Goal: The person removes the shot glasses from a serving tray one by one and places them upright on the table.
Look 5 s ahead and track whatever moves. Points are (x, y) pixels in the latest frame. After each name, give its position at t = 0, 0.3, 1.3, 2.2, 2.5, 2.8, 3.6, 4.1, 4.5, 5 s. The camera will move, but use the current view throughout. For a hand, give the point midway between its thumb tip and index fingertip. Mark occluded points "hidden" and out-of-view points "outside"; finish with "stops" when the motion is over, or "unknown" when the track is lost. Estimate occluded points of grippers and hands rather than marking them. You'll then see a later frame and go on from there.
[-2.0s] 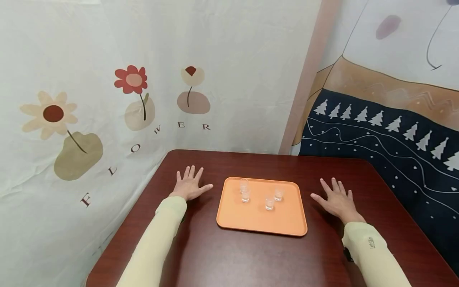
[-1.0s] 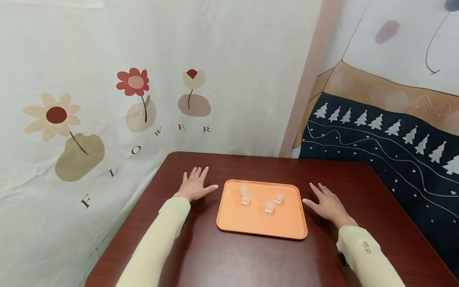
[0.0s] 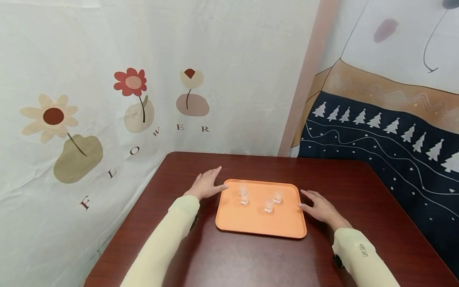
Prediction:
clear shot glass: (242, 191) (242, 191) (242, 191) (242, 191) (243, 189) (242, 188) (232, 180) (219, 175) (209, 177) (208, 181)
left hand: (217, 177) (220, 178) (229, 182) (236, 186) (237, 187) (236, 187) (227, 179) (214, 175) (203, 176) (201, 180)

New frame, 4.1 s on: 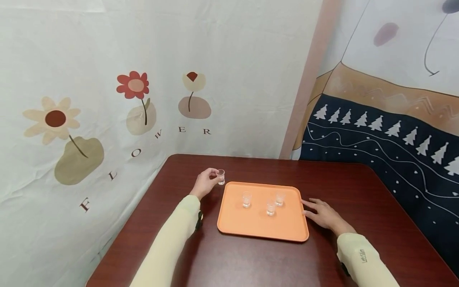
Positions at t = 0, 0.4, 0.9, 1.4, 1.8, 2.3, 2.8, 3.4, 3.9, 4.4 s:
clear shot glass: (220, 177) (210, 179) (209, 183) stops
left hand: (215, 177) (204, 178) (202, 182) (204, 170) (210, 166) (217, 171) (229, 184) (238, 195) (241, 199) (240, 201)

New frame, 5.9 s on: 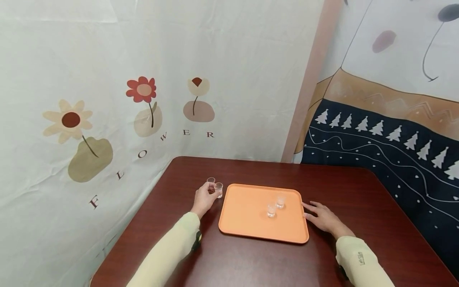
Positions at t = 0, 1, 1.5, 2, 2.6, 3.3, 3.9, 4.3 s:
left hand: (212, 190) (202, 189) (207, 172) (233, 176) (250, 188) (262, 202) (267, 207) (265, 207)

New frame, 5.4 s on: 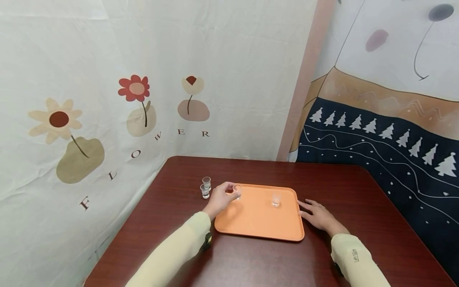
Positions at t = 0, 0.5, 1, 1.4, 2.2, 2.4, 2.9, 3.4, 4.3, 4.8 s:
clear shot glass: (237, 192) (224, 195) (211, 198) (204, 199) (200, 199) stops
left hand: (232, 191) (219, 194) (206, 197) (198, 198) (194, 192) (195, 185) (213, 176) (239, 182) (268, 194) (270, 197)

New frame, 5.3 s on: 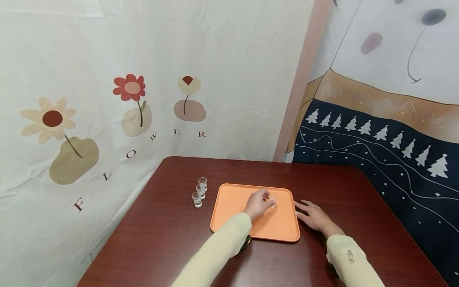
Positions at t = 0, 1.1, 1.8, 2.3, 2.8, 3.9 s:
clear shot glass: (272, 202) (251, 196) (234, 193) (221, 197) (201, 204) (194, 209)
left hand: (267, 200) (246, 193) (229, 192) (215, 197) (195, 203) (188, 207)

